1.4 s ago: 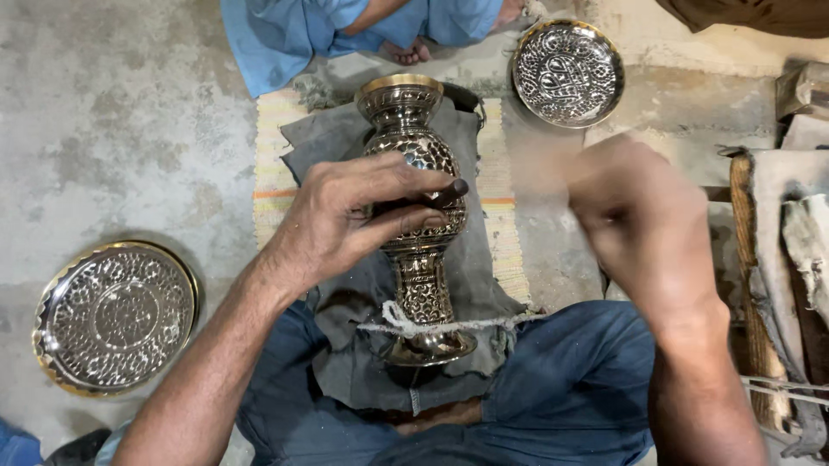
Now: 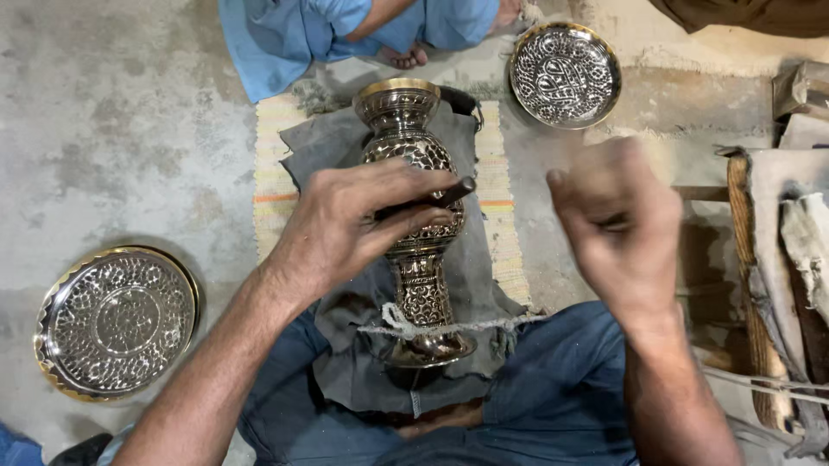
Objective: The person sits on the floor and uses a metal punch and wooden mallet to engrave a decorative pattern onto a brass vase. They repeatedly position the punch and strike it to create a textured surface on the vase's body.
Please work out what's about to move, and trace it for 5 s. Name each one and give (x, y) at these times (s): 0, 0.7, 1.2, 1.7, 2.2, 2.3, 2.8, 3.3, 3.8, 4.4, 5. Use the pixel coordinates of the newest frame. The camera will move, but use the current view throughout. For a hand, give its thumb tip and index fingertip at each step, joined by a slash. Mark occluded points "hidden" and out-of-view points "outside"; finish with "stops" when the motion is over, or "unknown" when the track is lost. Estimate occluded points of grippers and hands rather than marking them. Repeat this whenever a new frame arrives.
dark metal punch: (435, 198) (306, 111) (375, 202) (382, 227) (397, 210) (380, 234) (382, 233) (384, 231) (416, 201) (415, 188) (399, 214)
wooden mallet stick: (609, 175) (470, 164) (495, 175) (555, 178) (544, 157) (547, 179) (550, 186) (529, 175) (554, 142) (536, 136) (544, 188)
left hand: (436, 223)/(449, 181) (296, 104)/(293, 84) (402, 203)/(384, 179) (412, 223)/(398, 202) (412, 221)/(398, 203) (413, 221)/(398, 202) (412, 222)/(400, 204) (419, 223)/(412, 196) (419, 222)/(412, 192) (426, 212)/(413, 179) (425, 225)/(425, 194)
right hand: (551, 173)/(578, 166) (447, 221)/(473, 166) (479, 223)/(494, 190) (556, 159)/(566, 121) (556, 157)/(566, 143) (551, 160)/(561, 151) (559, 175)/(572, 148) (557, 171)/(571, 159) (554, 180)/(575, 143) (551, 173)/(573, 151) (556, 188)/(578, 167)

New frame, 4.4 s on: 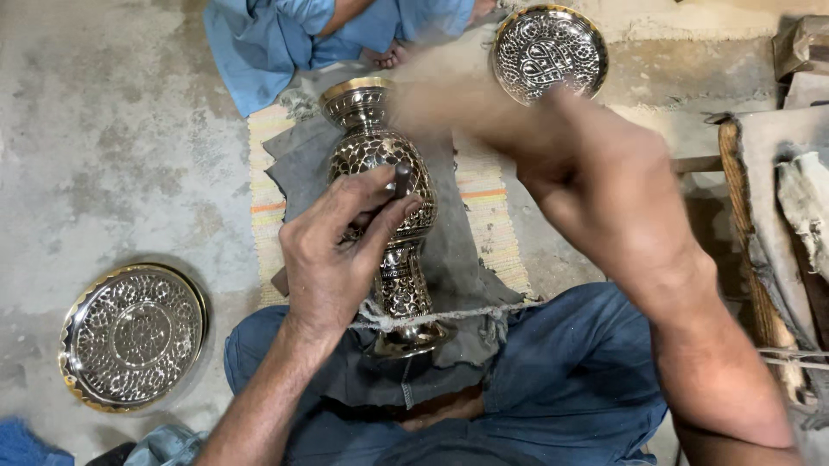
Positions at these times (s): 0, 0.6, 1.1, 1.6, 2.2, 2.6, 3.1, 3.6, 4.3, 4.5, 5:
dark metal punch: (392, 185) (380, 212) (385, 202) (409, 212) (426, 212) (436, 212) (441, 211) (428, 213) (425, 199) stops
wooden mallet stick: (505, 123) (521, 174) (513, 203) (524, 209) (593, 194) (589, 203) (615, 190) (529, 214) (618, 161) (557, 185) (588, 178)
left hand: (406, 208)/(390, 177) (407, 221)/(403, 191) (410, 219)/(413, 178) (414, 235)/(427, 196) (423, 236)/(439, 199) (428, 236)/(446, 199) (430, 232)/(451, 198) (427, 235)/(450, 195) (430, 223)/(438, 185) stops
right hand: (525, 158)/(542, 134) (534, 173)/(551, 150) (544, 205)/(546, 177) (544, 203)/(550, 190) (542, 191)/(555, 185) (558, 194)/(574, 183) (547, 199)/(566, 190) (546, 221)/(567, 210) (537, 204)/(558, 190) (551, 215)/(562, 193) (547, 206)/(566, 186)

